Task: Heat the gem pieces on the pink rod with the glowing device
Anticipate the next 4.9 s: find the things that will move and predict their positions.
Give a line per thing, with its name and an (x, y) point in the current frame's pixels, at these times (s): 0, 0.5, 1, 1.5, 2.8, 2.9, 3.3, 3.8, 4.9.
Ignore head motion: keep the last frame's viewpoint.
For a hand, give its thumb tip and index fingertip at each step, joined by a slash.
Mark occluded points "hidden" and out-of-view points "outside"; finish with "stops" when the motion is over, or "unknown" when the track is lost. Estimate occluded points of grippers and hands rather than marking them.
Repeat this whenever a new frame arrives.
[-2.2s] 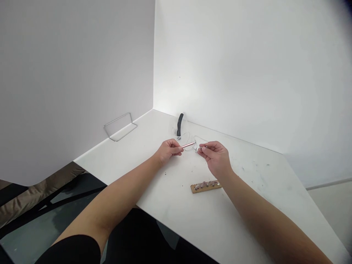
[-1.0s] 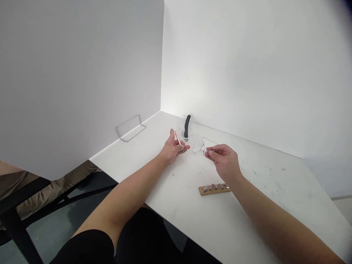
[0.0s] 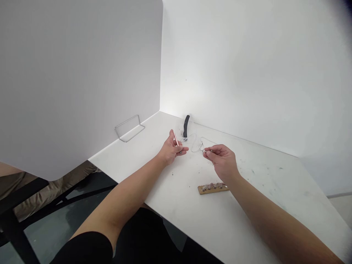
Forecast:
pink metal rod: (177, 141) (177, 142) (184, 149) (187, 150) (195, 151) (195, 151) (193, 149) (192, 147) (195, 154)
white handheld UV lamp: hidden hidden hidden hidden hidden hidden (212, 151) (212, 153) (220, 158)
small gem nail piece: (205, 152) (205, 152) (204, 153) (201, 156) (206, 147) (206, 146) (203, 142) (203, 142) (207, 156)
left hand: (185, 147)/(171, 131) (186, 146)/(175, 132) (182, 140)/(179, 142) (184, 141)/(180, 143) (194, 153)/(192, 155) (194, 153)/(192, 155) (192, 152)/(190, 153) (188, 150)/(189, 151) (188, 153)/(190, 154)
right hand: (207, 151)/(210, 150) (207, 151)/(210, 149) (206, 153)/(209, 151) (203, 154)/(205, 152) (207, 150)/(209, 145) (207, 150)/(210, 144) (218, 147)/(218, 143) (212, 157)/(210, 152) (219, 162)/(217, 156)

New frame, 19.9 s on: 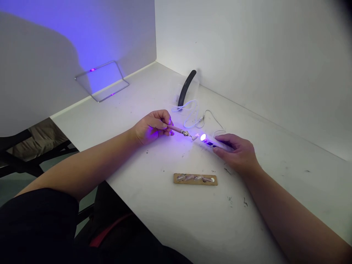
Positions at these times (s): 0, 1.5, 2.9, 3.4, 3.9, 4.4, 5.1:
white handheld UV lamp: (216, 144) (213, 178) (215, 180) (216, 180) (214, 178) (220, 139) (219, 138)
small gem nail piece: (195, 137) (197, 136) (197, 136) (196, 136) (196, 136) (198, 135) (201, 132)
left hand: (165, 128)/(167, 122) (167, 126)/(166, 121) (167, 126)/(166, 121) (166, 125)/(166, 121) (166, 126)/(167, 121) (170, 125)/(170, 121) (173, 127)/(173, 123)
right hand: (214, 147)/(214, 138) (239, 183)/(229, 178) (242, 184)/(231, 179) (243, 186)/(234, 180) (240, 182)/(232, 177) (217, 144)/(218, 134) (216, 143)/(217, 135)

